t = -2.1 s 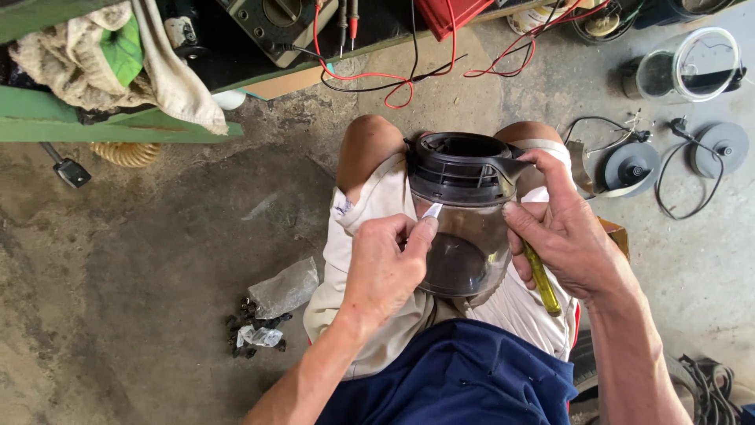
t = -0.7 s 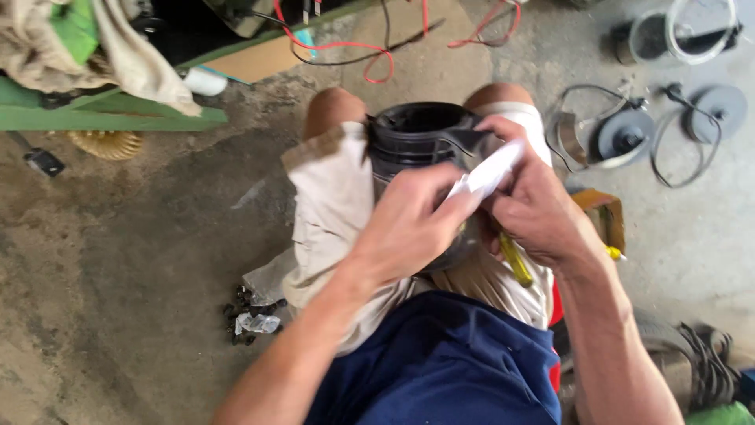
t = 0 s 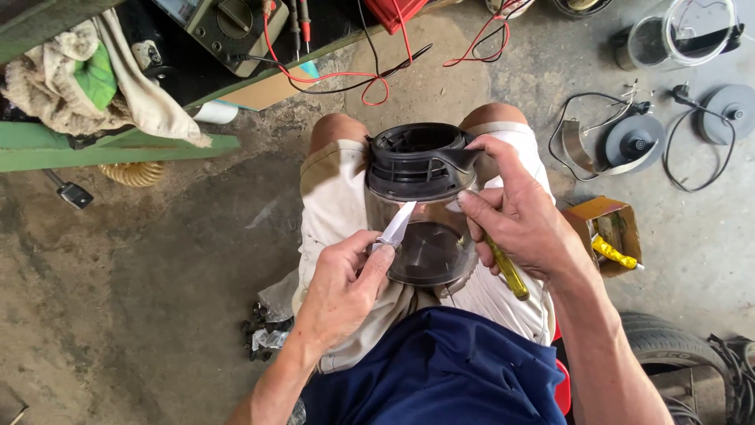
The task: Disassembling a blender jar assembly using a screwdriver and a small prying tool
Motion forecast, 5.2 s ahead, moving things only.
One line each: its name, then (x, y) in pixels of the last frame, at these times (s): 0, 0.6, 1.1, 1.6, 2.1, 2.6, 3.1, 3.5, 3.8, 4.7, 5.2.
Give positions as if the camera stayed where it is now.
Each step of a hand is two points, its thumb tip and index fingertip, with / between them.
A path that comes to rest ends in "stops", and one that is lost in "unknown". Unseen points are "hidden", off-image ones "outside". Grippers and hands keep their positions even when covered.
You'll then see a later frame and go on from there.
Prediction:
small knife with dark handle: (386, 242) (399, 242) (408, 243) (406, 242) (400, 242) (419, 243) (425, 253) (423, 255) (436, 256) (437, 252) (450, 245)
yellow-handled screwdriver: (505, 264) (507, 262) (505, 265) (507, 265) (502, 267) (506, 271) (491, 246) (497, 262) (497, 262) (498, 255) (506, 215)
left hand: (392, 250)/(402, 262) (408, 251)/(417, 258) (413, 246)/(417, 256) (411, 244)/(415, 248) (405, 244)/(410, 258) (425, 246)/(426, 255) (428, 255)/(429, 255) (427, 266)/(429, 259) (413, 243)/(399, 226) (414, 167)/(399, 181) (416, 169)/(396, 194)
right hand: (462, 199)/(465, 154) (463, 196)/(466, 151) (463, 196)/(467, 151) (465, 196)/(470, 152) (461, 196)/(467, 147) (463, 198)/(462, 151) (466, 268)/(505, 195) (430, 317)/(457, 259) (443, 286)/(449, 249) (438, 267)/(451, 234) (452, 263)/(453, 230)

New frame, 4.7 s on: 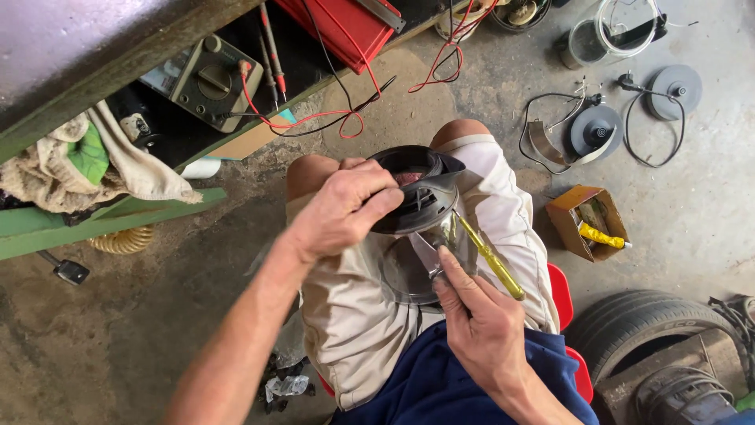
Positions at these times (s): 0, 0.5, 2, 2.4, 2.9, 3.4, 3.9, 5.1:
small knife with dark handle: (436, 269) (447, 260) (447, 270) (448, 277) (461, 267) (446, 272) (445, 270) (457, 273)
yellow-handled screwdriver: (493, 262) (493, 223) (495, 218) stops
left hand: (400, 196)/(388, 210) (402, 196)/(387, 222) (404, 208)/(389, 226) (406, 204)/(370, 235) (406, 203)/(371, 235) (402, 203)/(374, 232) (404, 200)/(374, 228) (408, 206)/(398, 221)
right hand: (440, 283)/(446, 250) (452, 278)/(447, 245) (455, 286)/(448, 251) (457, 291)/(445, 256) (469, 280)/(455, 244) (447, 287)/(445, 249) (454, 277)/(436, 244) (463, 288)/(451, 252)

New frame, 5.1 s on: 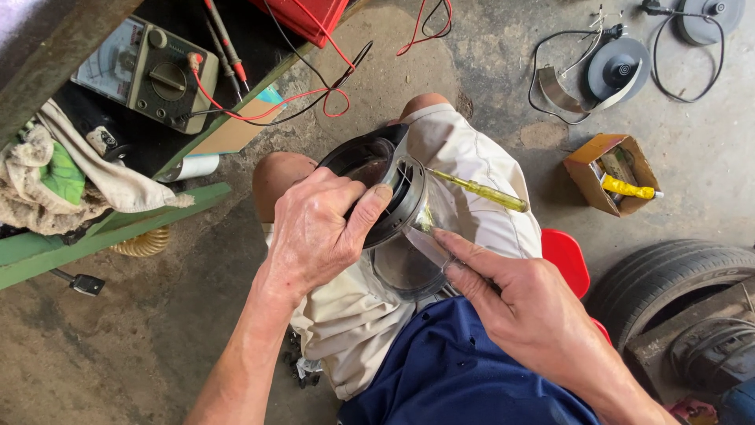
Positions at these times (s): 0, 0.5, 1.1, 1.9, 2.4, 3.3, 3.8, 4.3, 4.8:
small knife with dark handle: (444, 259) (435, 266) (426, 267) (424, 258) (425, 256) (414, 265) (412, 263) (417, 268) (410, 269)
left hand: (380, 193)/(375, 208) (380, 192)/(361, 217) (377, 191)/(352, 222) (382, 192)/(350, 222) (377, 193)/(355, 220) (382, 200)/(347, 231) (385, 199)/(347, 230) (378, 199)/(359, 222) (385, 200)/(349, 229)
right hand: (450, 275)/(437, 235) (435, 280)/(426, 241) (424, 275)/(439, 307) (423, 261)/(440, 299) (423, 265)/(449, 292) (403, 267)/(417, 313) (409, 263)/(414, 311) (409, 273)/(441, 316) (402, 284)/(435, 309)

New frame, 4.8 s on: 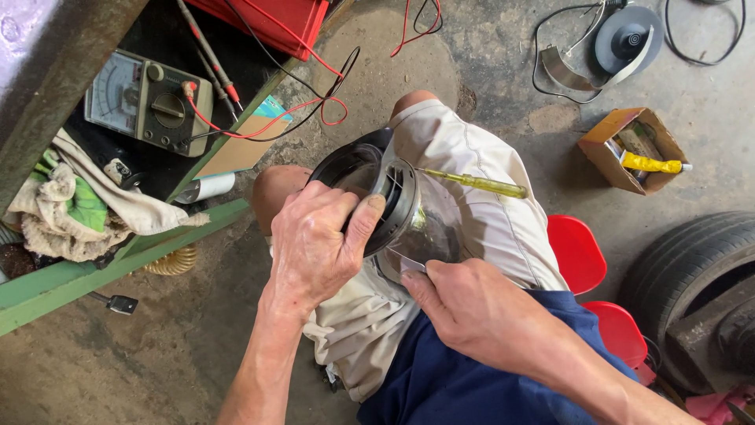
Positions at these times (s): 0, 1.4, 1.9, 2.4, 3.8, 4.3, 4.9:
small knife with dark handle: (412, 267) (453, 260) (427, 252) (427, 255) (423, 235) (422, 243) (413, 241)
yellow-handled screwdriver: (485, 184) (484, 182) (487, 190) (482, 181) (477, 176) (475, 173) (474, 165)
left hand: (376, 201)/(346, 232) (365, 190)/(331, 227) (372, 212)/(339, 233) (389, 254)/(343, 215) (389, 246)/(339, 217) (392, 244)/(343, 214) (397, 239)/(336, 219)
right hand: (405, 282)/(440, 304) (459, 282)/(446, 240) (429, 273)/(407, 247) (421, 270)/(409, 252) (424, 247)/(405, 241) (418, 252)/(403, 244) (409, 252)/(408, 242)

